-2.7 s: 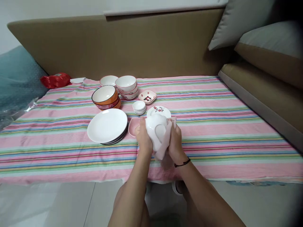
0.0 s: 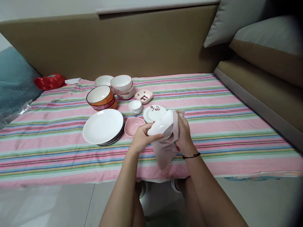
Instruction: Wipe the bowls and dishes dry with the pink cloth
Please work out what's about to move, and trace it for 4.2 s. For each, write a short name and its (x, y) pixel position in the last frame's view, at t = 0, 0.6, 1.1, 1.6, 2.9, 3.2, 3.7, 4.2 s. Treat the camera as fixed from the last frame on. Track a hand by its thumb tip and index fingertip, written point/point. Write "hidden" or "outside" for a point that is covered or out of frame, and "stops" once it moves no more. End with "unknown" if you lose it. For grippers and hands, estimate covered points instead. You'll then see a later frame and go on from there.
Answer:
white ceramic dish: (162, 126) (163, 130) (157, 131) (162, 132) (160, 121) (164, 131) (156, 128) (158, 122)
left hand: (165, 136)/(162, 130) (169, 138)/(165, 136) (164, 135)/(162, 134) (169, 140)/(165, 136) (154, 123)/(156, 121) (155, 129)/(160, 129) (150, 122)/(154, 123) (149, 121)/(152, 119)
right hand: (175, 111)/(172, 114) (176, 110)/(169, 115) (160, 119)/(169, 113) (174, 108)/(174, 114) (166, 116)/(164, 119) (171, 118)/(169, 118) (163, 117)/(163, 115) (168, 110)/(167, 112)

